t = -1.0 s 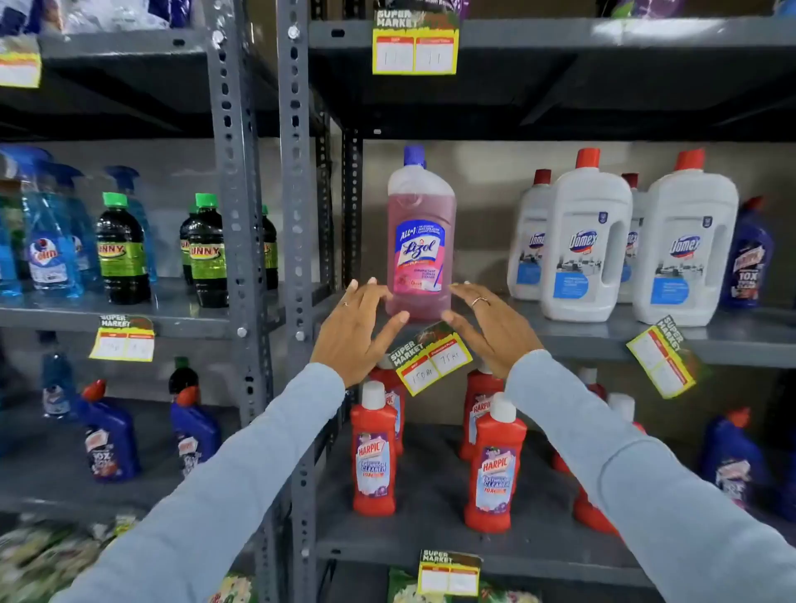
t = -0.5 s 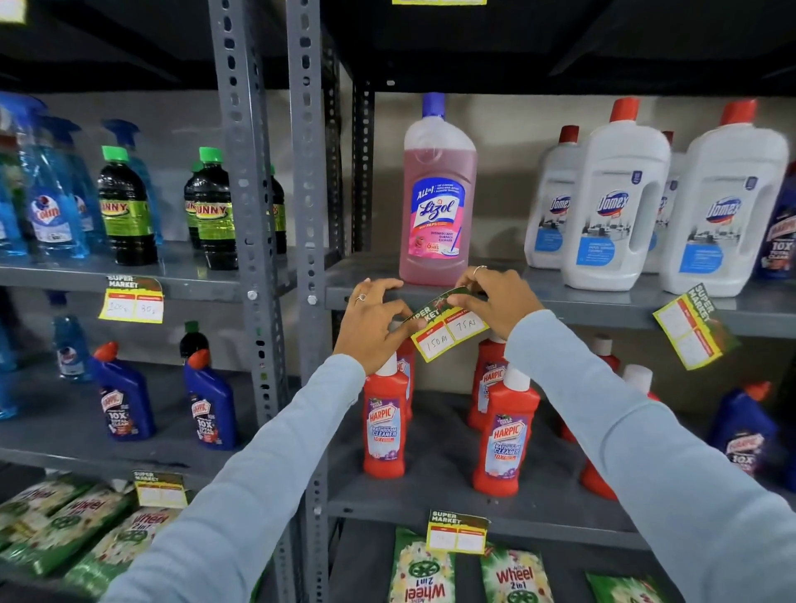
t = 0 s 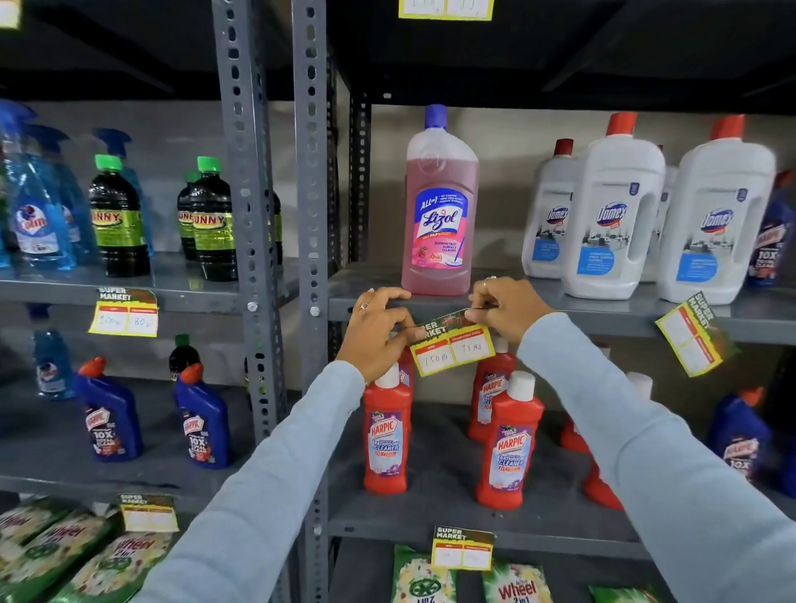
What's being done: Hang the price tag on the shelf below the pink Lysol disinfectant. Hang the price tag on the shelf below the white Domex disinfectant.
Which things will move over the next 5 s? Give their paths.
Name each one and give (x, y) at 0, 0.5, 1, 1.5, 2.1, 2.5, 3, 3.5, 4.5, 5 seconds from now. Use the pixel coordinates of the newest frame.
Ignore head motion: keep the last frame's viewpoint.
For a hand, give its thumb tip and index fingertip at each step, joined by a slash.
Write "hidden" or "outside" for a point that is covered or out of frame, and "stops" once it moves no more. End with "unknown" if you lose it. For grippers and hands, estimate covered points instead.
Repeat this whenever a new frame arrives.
yellow supermarket price tag (150/75): (450, 344) (435, 359) (438, 335) (438, 335) (437, 336) (409, 333) stops
yellow supermarket price tag (200/100): (694, 334) (694, 334) (694, 334) (694, 334) (694, 334) (695, 336) (697, 337) (702, 351) (695, 351) (693, 350)
left hand: (422, 329)/(411, 337) (415, 337)/(404, 340) (422, 310)/(405, 316) (423, 308)/(402, 319) (416, 308)/(408, 302) (540, 304)/(526, 295) (707, 306)/(687, 288) (711, 312)/(692, 316) (686, 322)/(683, 328) (691, 324)/(677, 329)
right hand: (464, 314)/(478, 318) (462, 344)/(466, 341) (464, 310)/(473, 316) (463, 311)/(474, 318) (440, 310)/(476, 288) (637, 298)/(646, 321) (719, 336)/(735, 361) (738, 340)/(731, 347) (733, 326)/(739, 337) (726, 326)/(736, 337)

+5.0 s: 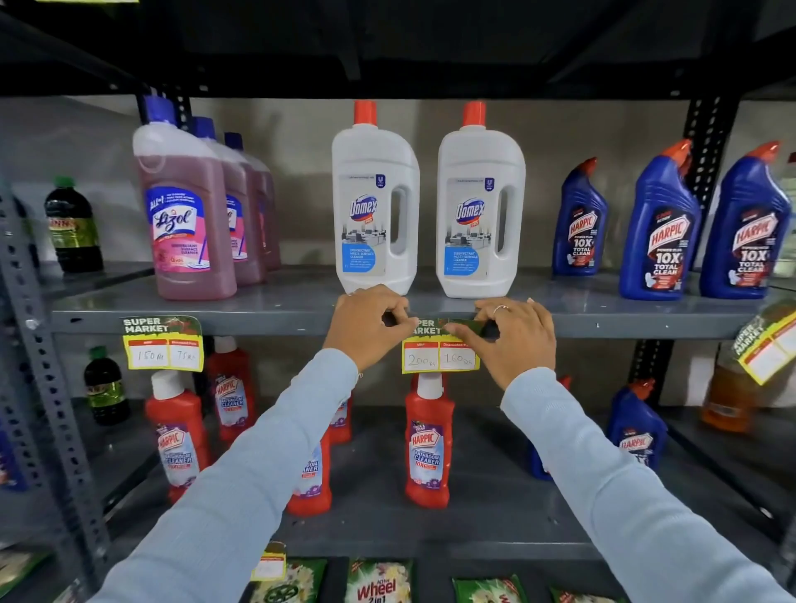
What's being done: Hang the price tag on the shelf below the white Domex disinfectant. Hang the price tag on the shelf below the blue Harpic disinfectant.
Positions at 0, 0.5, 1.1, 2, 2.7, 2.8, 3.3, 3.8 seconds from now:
yellow supermarket price tag (200/100): (439, 347) (439, 345) (421, 345) stops
yellow supermarket price tag (220/100): (767, 344) (767, 344) (767, 344) (779, 376) (751, 351) (749, 348) (745, 344) (742, 345)
left hand: (418, 321)/(406, 327) (416, 319)/(400, 313) (630, 326)/(620, 338) (753, 360)/(771, 367) (760, 327)/(727, 323) (757, 324)/(725, 320) (754, 323)/(720, 320) (755, 320)/(724, 304)
right hand: (449, 322)/(477, 331) (444, 320)/(482, 305) (713, 297)/(704, 296) outside outside outside (793, 323)/(793, 318) (768, 324)/(784, 298)

